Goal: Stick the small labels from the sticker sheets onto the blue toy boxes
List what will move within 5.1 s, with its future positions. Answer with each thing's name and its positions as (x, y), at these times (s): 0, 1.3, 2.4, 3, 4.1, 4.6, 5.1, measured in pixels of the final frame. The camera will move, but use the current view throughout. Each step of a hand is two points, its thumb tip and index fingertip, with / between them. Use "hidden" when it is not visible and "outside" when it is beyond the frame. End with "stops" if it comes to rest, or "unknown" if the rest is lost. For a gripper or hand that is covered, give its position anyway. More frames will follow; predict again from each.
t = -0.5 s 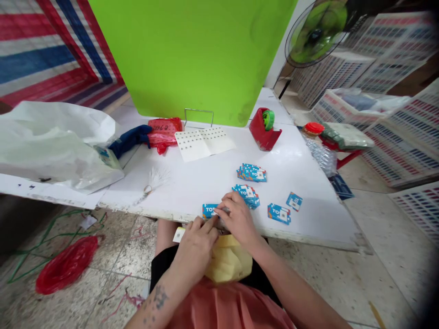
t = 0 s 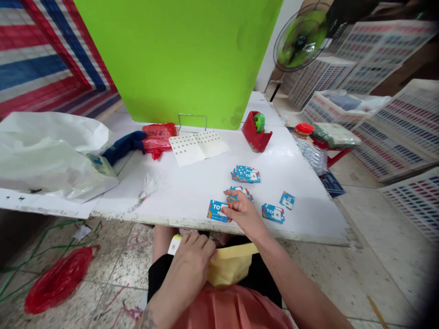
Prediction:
yellow sticker sheet: (228, 262) (228, 254) (223, 262) (230, 262) (232, 265) (245, 272) (248, 270)
blue TOYS card: hidden (212, 214) (212, 214) (212, 214) (213, 214) (260, 212) hidden
left hand: (209, 251)/(213, 257) (214, 239)/(218, 247) (206, 240)/(208, 248) (215, 241)/(217, 242) (217, 242)/(220, 241) (214, 253)/(227, 251) (223, 252)/(229, 255)
right hand: (221, 208)/(224, 196) (241, 228)/(234, 219) (227, 220)/(225, 223) (220, 209)/(219, 213) (219, 211)/(219, 214) (265, 210)/(259, 207) (272, 218)/(273, 209)

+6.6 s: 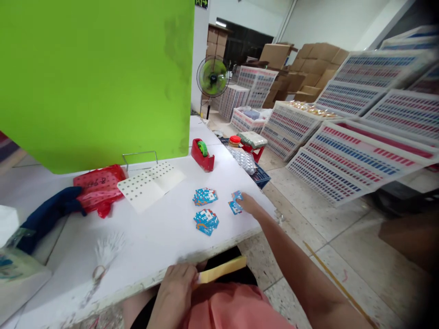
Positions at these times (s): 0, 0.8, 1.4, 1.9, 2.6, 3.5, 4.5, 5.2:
yellow sticker sheet: (216, 271) (217, 263) (213, 270) (208, 278) (207, 281) (222, 271) (228, 275) (228, 277)
small stack of blue TOYS cards: (235, 207) (237, 202) (226, 205) (222, 205) (222, 206) hidden hidden hidden
pile of blue TOYS cards: (206, 221) (206, 221) (206, 221) (206, 221) (206, 221) (203, 222) (203, 223) (203, 229)
left hand: (194, 276)/(197, 283) (195, 272)/(198, 277) (188, 275)/(193, 280) (180, 280)/(187, 286) (178, 282)/(185, 290) (211, 253)/(212, 253) (213, 256)/(213, 253) (212, 262)/(214, 258)
right hand: (233, 200)/(234, 200) (239, 205)/(234, 202) (224, 206)/(227, 200) (221, 200)/(223, 196) (222, 202)/(225, 199) (207, 227)/(201, 213) (204, 231)/(203, 219) (206, 235)/(205, 227)

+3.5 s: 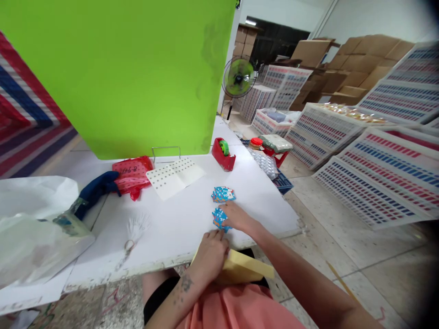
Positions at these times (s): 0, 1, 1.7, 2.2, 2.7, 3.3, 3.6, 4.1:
yellow sticker sheet: (239, 267) (244, 273) (243, 274) (238, 264) (240, 262) (239, 258) (242, 255) (210, 241)
pile of blue TOYS cards: (221, 218) (221, 219) (220, 225) (221, 223) (224, 222) (249, 184) stops
left hand: (227, 248)/(229, 249) (229, 252)/(229, 249) (227, 257)/(230, 254) (220, 245)/(220, 244) (225, 245)/(226, 240) (215, 242)/(217, 246) (220, 236)/(221, 240) (192, 214)/(192, 220)
right hand: (224, 224)/(219, 210) (221, 227)/(221, 215) (223, 231)/(222, 223) (225, 229)/(222, 223) (226, 227)/(220, 216) (248, 184)/(245, 182) (234, 191)/(230, 182) (230, 204)/(224, 187)

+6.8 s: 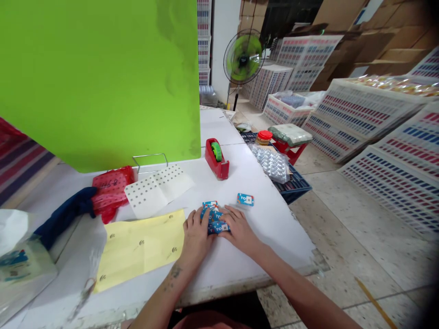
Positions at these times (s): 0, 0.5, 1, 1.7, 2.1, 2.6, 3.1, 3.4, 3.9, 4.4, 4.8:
left hand: (210, 233)/(209, 210) (214, 237)/(216, 210) (208, 234)/(211, 217) (207, 233)/(206, 208) (206, 228)/(207, 209) (206, 230)/(209, 212) (212, 236)/(208, 212) (218, 239)/(209, 212) (211, 222)/(209, 213) (210, 217)/(211, 218) (211, 216)/(217, 218)
right hand: (219, 233)/(219, 221) (222, 233)/(220, 223) (222, 234)/(216, 226) (218, 228)/(211, 207) (216, 228)/(208, 202) (217, 228)/(213, 212) (218, 230)/(214, 216) (221, 232)/(215, 228) stops

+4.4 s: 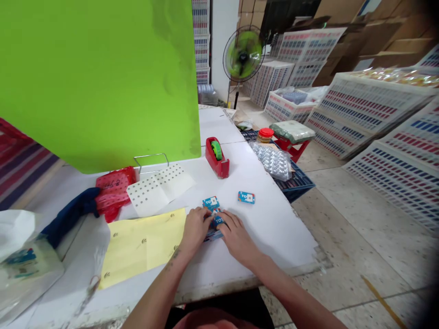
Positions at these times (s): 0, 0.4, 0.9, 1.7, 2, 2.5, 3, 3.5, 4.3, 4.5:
large pile of blue TOYS cards: (215, 220) (215, 222) (213, 216) (211, 221) (210, 223) (210, 226) (210, 228) (211, 230) (207, 232) (208, 231)
left hand: (211, 215)/(212, 217) (212, 215)/(218, 216) (207, 214)/(210, 214) (213, 204)/(209, 199) (215, 208)/(212, 202) (215, 219)/(213, 213) (214, 218)/(212, 216) (211, 224)/(214, 222) (213, 219)/(212, 214) (213, 221)/(211, 218)
right hand: (224, 231)/(217, 227) (225, 232)/(217, 229) (222, 229)/(212, 209) (219, 234)/(214, 221) (218, 235)/(213, 222) (218, 235)/(215, 225) (217, 236)/(211, 214) (217, 236)/(213, 217) (216, 236)/(209, 217) (216, 236)/(209, 217)

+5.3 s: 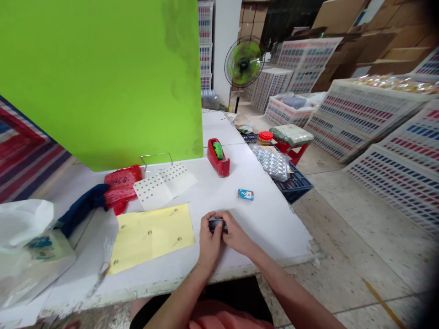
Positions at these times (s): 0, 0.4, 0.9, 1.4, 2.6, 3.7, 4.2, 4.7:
yellow sticker sheet: (151, 235) (151, 235) (151, 235) (151, 235) (156, 234) (204, 213) (188, 215) (165, 211)
large pile of blue TOYS cards: (217, 224) (220, 221) (244, 204) (246, 191) (243, 184) (243, 184) (243, 184) hidden
white plastic bag: (32, 251) (32, 251) (32, 251) (32, 251) (32, 251) (32, 251) outside outside
left hand: (218, 221)/(214, 213) (217, 226)/(215, 211) (231, 208)/(227, 196) (243, 192)/(241, 190) (134, 236)/(139, 227) (134, 249)/(130, 235) (1, 275)/outside outside/(23, 306)
right hand: (223, 230)/(215, 217) (222, 227)/(215, 215) (243, 203)/(241, 197) (247, 190)/(243, 187) (215, 205)/(211, 197) (234, 203)/(229, 197) (192, 214)/(185, 207) (35, 269)/(22, 288)

